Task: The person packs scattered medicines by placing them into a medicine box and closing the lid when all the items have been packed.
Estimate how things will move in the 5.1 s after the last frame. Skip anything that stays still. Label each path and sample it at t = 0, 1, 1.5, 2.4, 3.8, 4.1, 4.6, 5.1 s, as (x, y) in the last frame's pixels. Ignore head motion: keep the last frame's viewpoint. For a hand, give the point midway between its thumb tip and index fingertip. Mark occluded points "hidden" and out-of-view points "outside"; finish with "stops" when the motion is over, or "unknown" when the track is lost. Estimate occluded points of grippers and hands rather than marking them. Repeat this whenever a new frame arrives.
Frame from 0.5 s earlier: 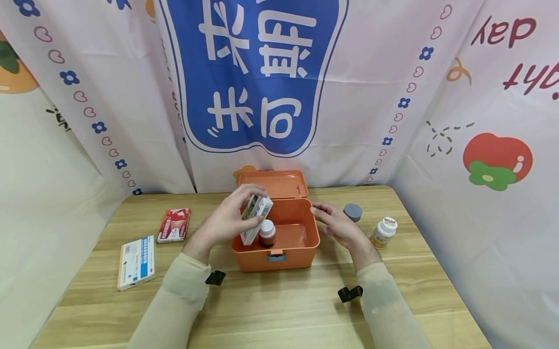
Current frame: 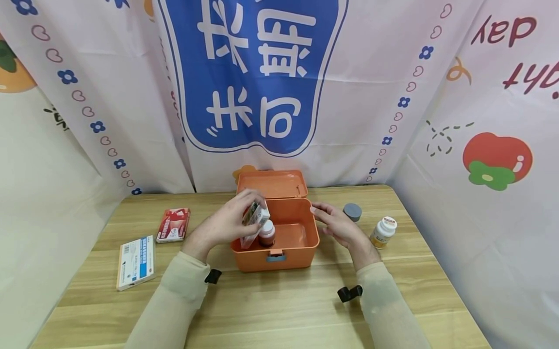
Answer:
white and green medicine carton: (254, 222) (251, 229) (253, 228) (260, 231) (269, 231) (269, 233) (267, 239) (262, 241)
reddish pill bottle with white cap: (267, 233) (267, 233) (267, 233) (271, 231) (291, 229) stops
left hand: (255, 217) (245, 226) (249, 224) (255, 233) (268, 236) (269, 236) (271, 237) (269, 228)

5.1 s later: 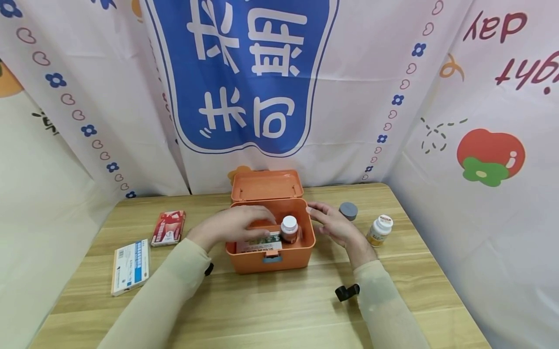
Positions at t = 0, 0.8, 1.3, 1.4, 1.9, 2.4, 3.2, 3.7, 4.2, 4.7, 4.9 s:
red medicine carton: (169, 228) (169, 228) (169, 228) (169, 228) (169, 228) (169, 223) (172, 225) (176, 225) (180, 217) (185, 209) (189, 204)
left hand: (265, 229) (241, 220) (218, 205) (212, 203) (187, 207) (170, 219) (173, 230) (177, 232) (177, 224) (184, 216) (188, 214)

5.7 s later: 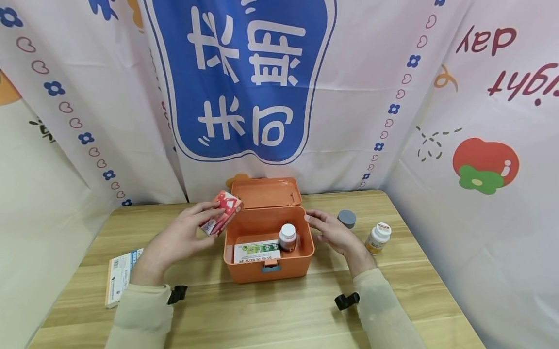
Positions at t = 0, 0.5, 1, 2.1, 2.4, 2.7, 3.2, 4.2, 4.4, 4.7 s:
red medicine carton: (221, 213) (238, 218) (250, 222) (259, 230) (259, 234) (259, 239) (259, 245) (259, 250) stops
left hand: (214, 225) (229, 230) (238, 236) (243, 242) (245, 245) (246, 248) (246, 251) (251, 248) (252, 238) (249, 231)

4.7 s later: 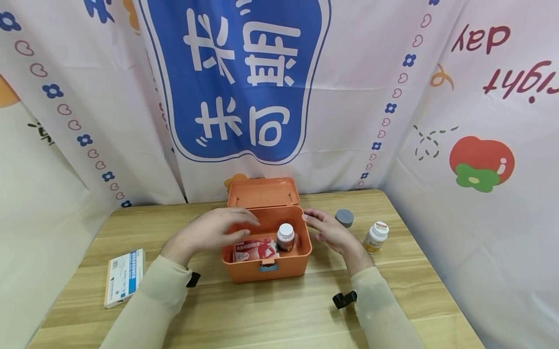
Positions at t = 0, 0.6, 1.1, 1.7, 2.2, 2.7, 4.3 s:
left hand: (246, 230) (228, 218) (208, 212) (179, 209) (163, 213) (145, 224) (136, 257)

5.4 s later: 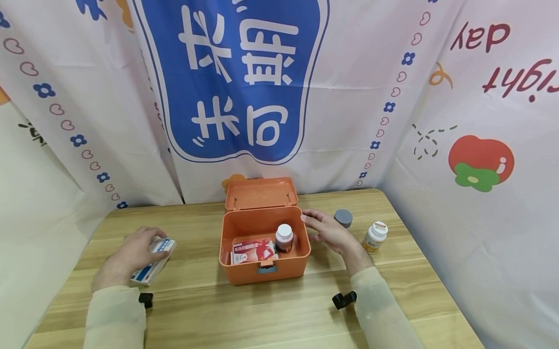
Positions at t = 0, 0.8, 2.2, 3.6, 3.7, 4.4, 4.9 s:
white and blue medicine carton: (151, 262) (153, 257) (165, 250) (193, 225) (195, 224) (202, 221) (217, 225)
left hand: (160, 245) (156, 247) (165, 244) (193, 227) (195, 227) (202, 226) (215, 230)

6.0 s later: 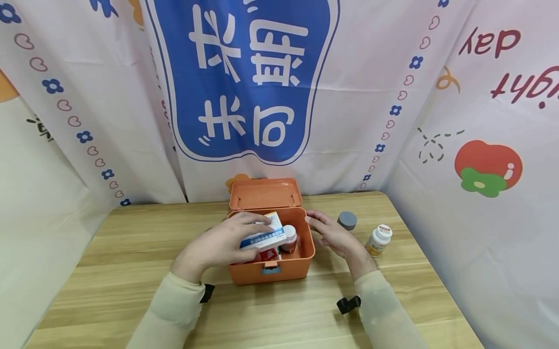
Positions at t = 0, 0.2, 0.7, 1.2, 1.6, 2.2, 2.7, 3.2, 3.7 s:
white and blue medicine carton: (261, 234) (262, 235) (261, 241) (257, 245) (255, 249) stops
left hand: (257, 240) (258, 241) (257, 248) (254, 255) (255, 248) (246, 221) (228, 216) stops

